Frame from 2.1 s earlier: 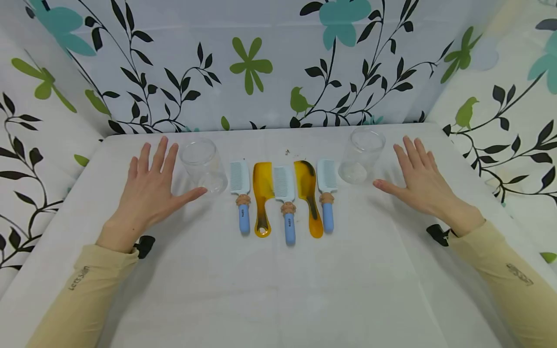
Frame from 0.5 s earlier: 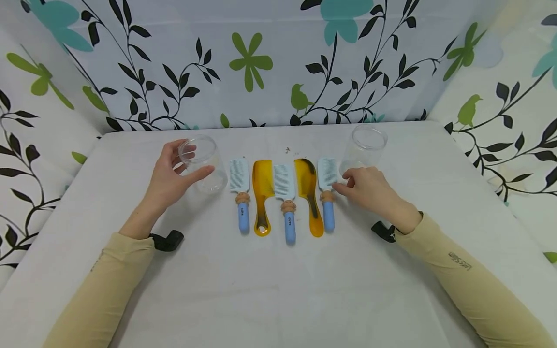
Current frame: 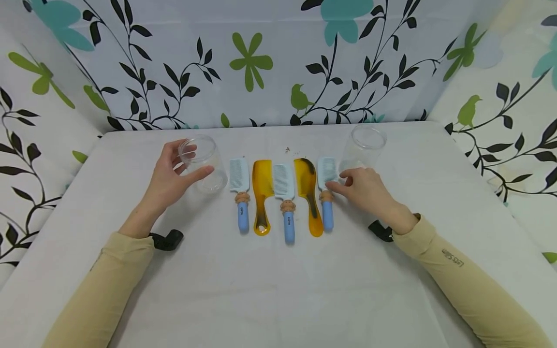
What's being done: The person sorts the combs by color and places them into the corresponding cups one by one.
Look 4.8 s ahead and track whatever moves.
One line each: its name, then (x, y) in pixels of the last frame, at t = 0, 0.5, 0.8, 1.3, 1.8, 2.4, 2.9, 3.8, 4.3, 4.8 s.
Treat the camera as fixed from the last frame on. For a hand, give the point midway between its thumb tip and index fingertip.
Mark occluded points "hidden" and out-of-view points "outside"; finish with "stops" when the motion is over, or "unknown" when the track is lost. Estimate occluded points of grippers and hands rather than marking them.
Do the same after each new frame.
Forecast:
light blue comb with bear handle: (326, 192) (326, 192) (325, 193) (325, 193) (324, 193) (324, 190) (325, 185) (300, 171) (272, 154) (244, 130)
right hand: (329, 184) (326, 181) (323, 182) (324, 181) (325, 181) (325, 177) (325, 172) (304, 157) (278, 141) (254, 122)

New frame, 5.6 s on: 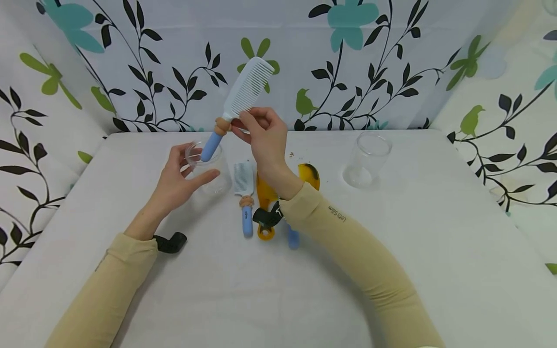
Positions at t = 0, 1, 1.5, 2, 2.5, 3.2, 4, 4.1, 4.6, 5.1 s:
light blue comb with bear handle: (226, 117) (196, 154) (197, 158) (202, 161) stops
right hand: (240, 113) (198, 146) (196, 153) (202, 157) (230, 161) (300, 156) (367, 133) (370, 134) (369, 143) (362, 154)

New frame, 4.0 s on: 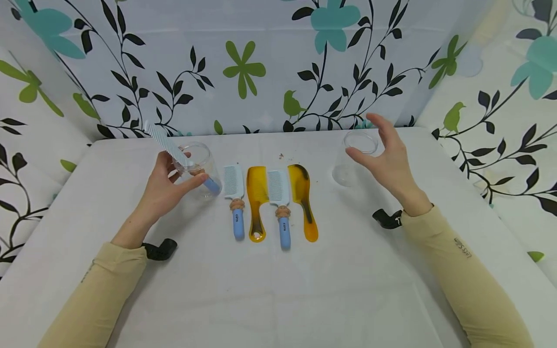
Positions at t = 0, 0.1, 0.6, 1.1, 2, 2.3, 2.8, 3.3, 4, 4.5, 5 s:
right hand: (353, 133) (356, 133) (356, 142) (350, 153) (347, 159) stops

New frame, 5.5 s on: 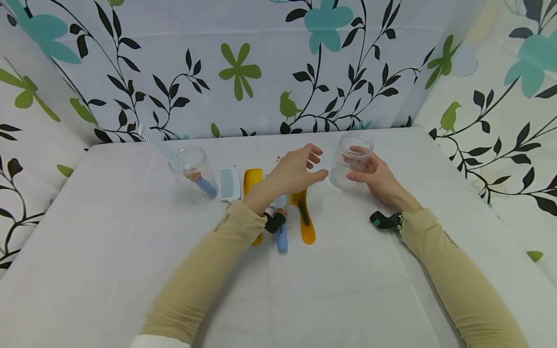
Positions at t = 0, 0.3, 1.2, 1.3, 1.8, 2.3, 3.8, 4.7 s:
left hand: (319, 164) (320, 169) (305, 183) (305, 184) (301, 187) (300, 187) (301, 184) (304, 187)

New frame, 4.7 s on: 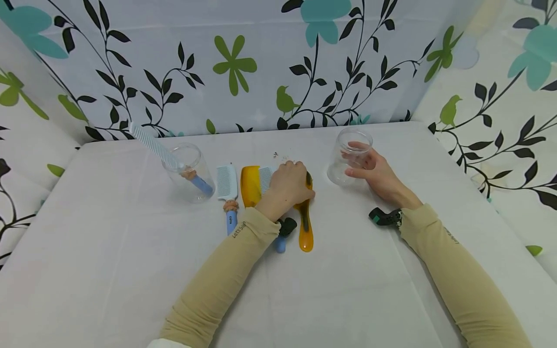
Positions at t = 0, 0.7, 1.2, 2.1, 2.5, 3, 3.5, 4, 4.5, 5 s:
amber comb with dark streak: (304, 204) (301, 203) (298, 201) (301, 194) (313, 176) (319, 143) (321, 126) (327, 111) (324, 112) (333, 127)
left hand: (302, 185) (303, 184) (298, 180) (296, 167) (305, 137) (296, 114) (291, 105) (293, 93) (292, 99) (308, 111)

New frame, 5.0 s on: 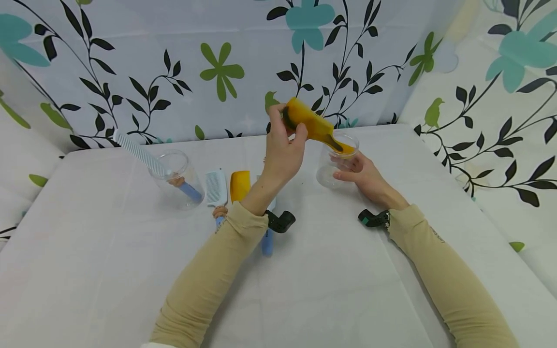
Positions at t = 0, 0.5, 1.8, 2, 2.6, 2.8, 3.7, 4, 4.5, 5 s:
amber comb with dark streak: (320, 130) (330, 136) (333, 145) stops
left hand: (294, 116) (313, 126) (306, 142) (291, 142) (224, 142) (182, 141) (129, 159) (153, 163) (169, 164) (170, 165)
right hand: (331, 159) (332, 159) (331, 159) (330, 160) (330, 160) (331, 160) (330, 160) (330, 160) (331, 160) (343, 142)

